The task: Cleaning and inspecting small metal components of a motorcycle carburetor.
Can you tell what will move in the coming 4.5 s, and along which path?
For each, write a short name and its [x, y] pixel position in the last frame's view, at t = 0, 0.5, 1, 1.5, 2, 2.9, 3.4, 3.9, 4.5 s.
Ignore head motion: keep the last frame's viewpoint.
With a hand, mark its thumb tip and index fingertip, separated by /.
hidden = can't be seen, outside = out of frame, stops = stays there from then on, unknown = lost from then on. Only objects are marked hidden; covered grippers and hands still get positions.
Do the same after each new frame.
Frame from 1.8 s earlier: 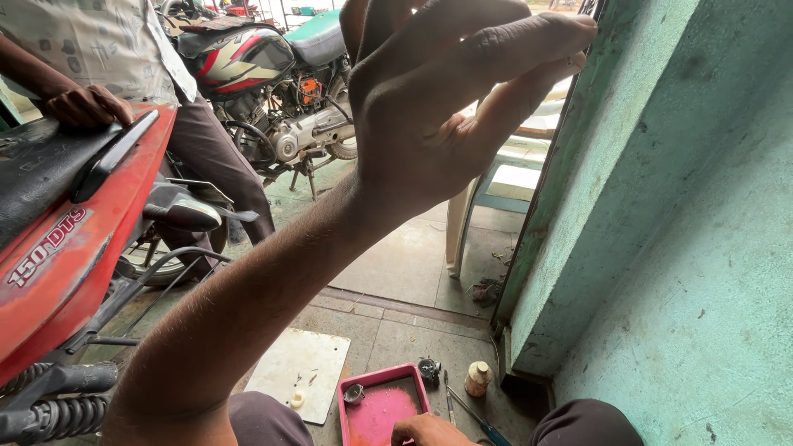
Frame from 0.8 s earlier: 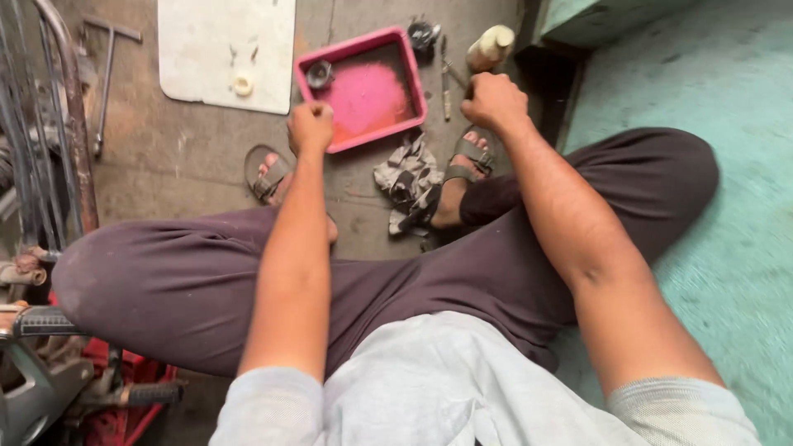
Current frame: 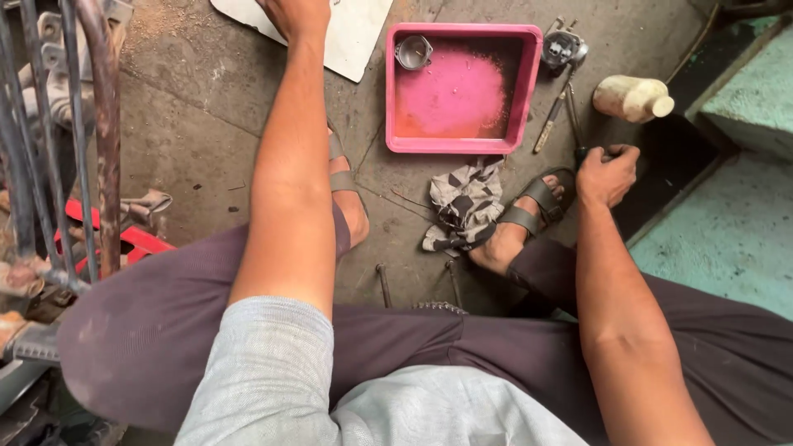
small metal carburetor bowl: [414, 52] [414, 52] [425, 45] [435, 39] [443, 34] [401, 36] [393, 76] [405, 54] [452, 32]
small cleaning brush with pale handle: [553, 114] [553, 114] [553, 114] [553, 114] [555, 39] [478, 44] [431, 47] [453, 34] [483, 16]
right hand: [599, 149]/[614, 151] [573, 164]/[587, 159] [692, 126]/[681, 122] [533, 128]/[547, 136] [511, 100]/[526, 96] [415, 120]/[413, 112] [428, 120]/[419, 111] [413, 84]/[416, 84] [440, 102]/[443, 97]

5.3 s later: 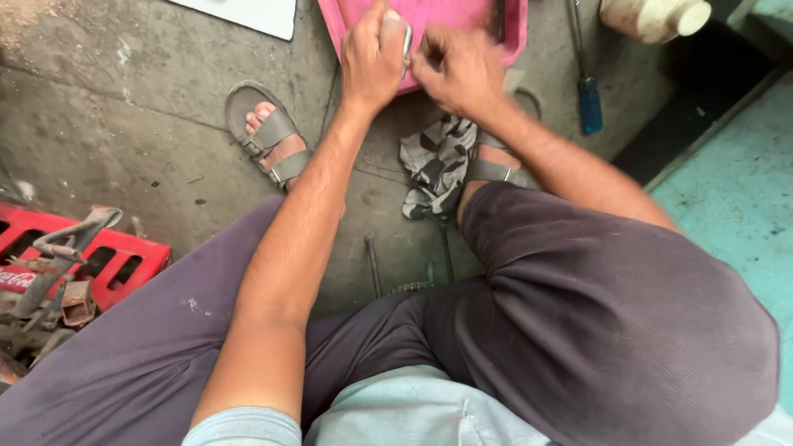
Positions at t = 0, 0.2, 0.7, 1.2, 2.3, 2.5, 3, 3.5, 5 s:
small metal carburetor bowl: [405, 43] [397, 56] [407, 66] [369, 36] [395, 30] [401, 42] [402, 36] [365, 59] [390, 7]
small cleaning brush with pale handle: [458, 67] [470, 51] [475, 48] [464, 3] [453, 59] hidden hidden hidden [454, 37]
left hand: [393, 18]/[396, 37] [382, 23]/[385, 41] [395, 23]/[396, 46] [341, 12]/[362, 8] outside outside [406, 14]/[399, 3] [338, 36]/[350, 25] outside/[411, 2]
right hand: [415, 64]/[436, 66] [423, 47]/[445, 53] [420, 58]/[437, 60] outside [400, 52]/[411, 48] [405, 64]/[411, 75] [406, 54]/[411, 73] [417, 15]/[423, 20] [421, 36]/[403, 20]

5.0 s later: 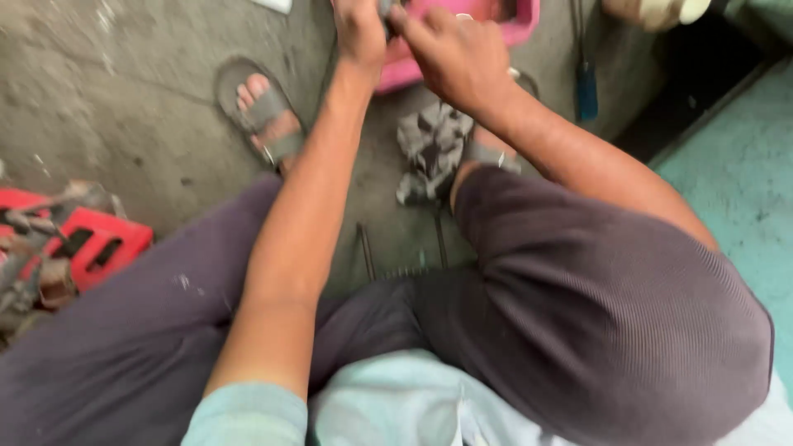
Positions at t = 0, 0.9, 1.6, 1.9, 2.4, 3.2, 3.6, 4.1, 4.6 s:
small metal carburetor bowl: [388, 12] [388, 26] [349, 42] [374, 30] [386, 15] [389, 17] [368, 51] [359, 49] [383, 41]
small cleaning brush with pale handle: [452, 43] hidden [449, 57] [420, 73] [444, 56] [430, 50] [479, 58] [456, 57] [422, 78]
left hand: [396, 3]/[409, 10] [386, 22]/[372, 4] [314, 10]/[349, 17] outside/[376, 15] [388, 20]/outside [390, 14]/outside [342, 11]/[365, 27] [333, 7]/[355, 13] outside
right hand: [419, 42]/[403, 25] [414, 51]/[406, 45] [425, 74]/[407, 63] [388, 76]/[370, 52] [403, 72]/[393, 56] [406, 67]/[396, 55] [428, 75]/[432, 68] [410, 41]/[423, 38] [386, 69]/[401, 75]

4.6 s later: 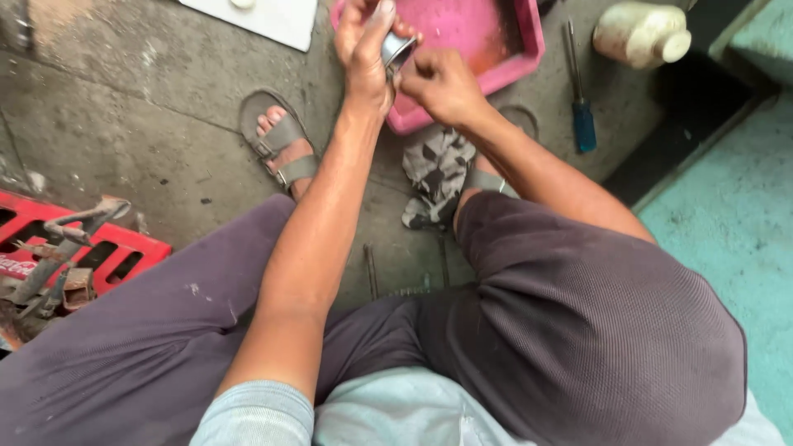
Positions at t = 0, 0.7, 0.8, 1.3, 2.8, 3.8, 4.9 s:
small metal carburetor bowl: [396, 48] [403, 46] [395, 38] [404, 36] [400, 46] [407, 59] [403, 63]
small cleaning brush with pale handle: [434, 84] hidden hidden hidden [469, 56] [475, 50] [453, 59]
left hand: [387, 5]/[381, 1] outside/[390, 5] [388, 1]/[396, 10] [388, 0]/[394, 11] [374, 20]/[399, 30] [398, 28]/[397, 35] [371, 34]/[395, 33]
right hand: [398, 75]/[413, 81] [408, 63]/[411, 67] [407, 61]/[411, 63] [402, 65]/[418, 66] [425, 50]/[433, 45] [423, 48]/[425, 45] [418, 44]/[439, 56]

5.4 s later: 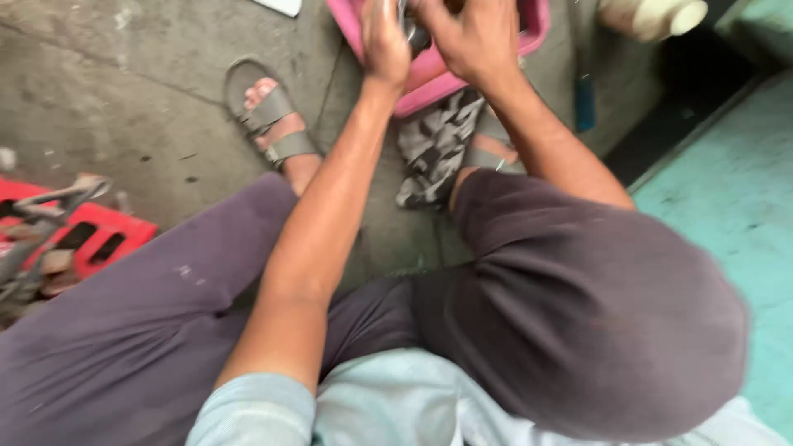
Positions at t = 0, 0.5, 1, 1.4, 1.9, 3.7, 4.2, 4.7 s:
small metal carburetor bowl: [413, 25] [374, 19] [384, 58] [377, 54] [395, 35] [383, 32] [356, 25] [395, 35]
small cleaning brush with pale handle: [481, 41] [495, 44] [498, 38] [500, 33] [458, 26] hidden [490, 23] [441, 8]
left hand: [397, 14]/[404, 3] [347, 3]/[365, 2] [358, 29]/[374, 46] [348, 33]/[375, 35] [367, 9]/[394, 9] outside/[383, 12] outside/[350, 6] outside/[399, 8]
right hand: [426, 4]/[448, 13] [440, 50]/[446, 50] outside [455, 42]/[462, 45] [418, 41]/[446, 47] unknown

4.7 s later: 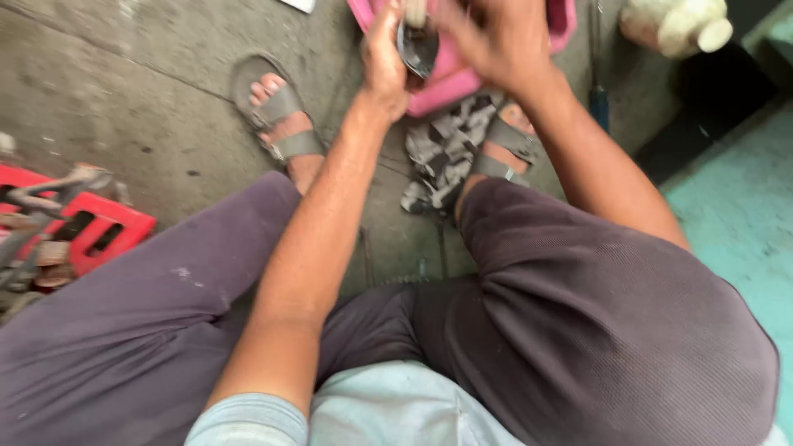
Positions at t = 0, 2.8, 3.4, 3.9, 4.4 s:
small metal carburetor bowl: [416, 47] [417, 28] [429, 31] [428, 41] [432, 38]
small cleaning brush with pale handle: [465, 22] [478, 55] [497, 49] [493, 51] [482, 78]
left hand: [394, 7]/[421, 21] [427, 18]/[408, 14] [418, 29]/[416, 20] [422, 12]/[424, 19] outside/[438, 7]
right hand: [433, 37]/[438, 37] [424, 71]/[447, 64] [443, 35]/[448, 38] [447, 42]/[453, 40] [457, 73]/[445, 39]

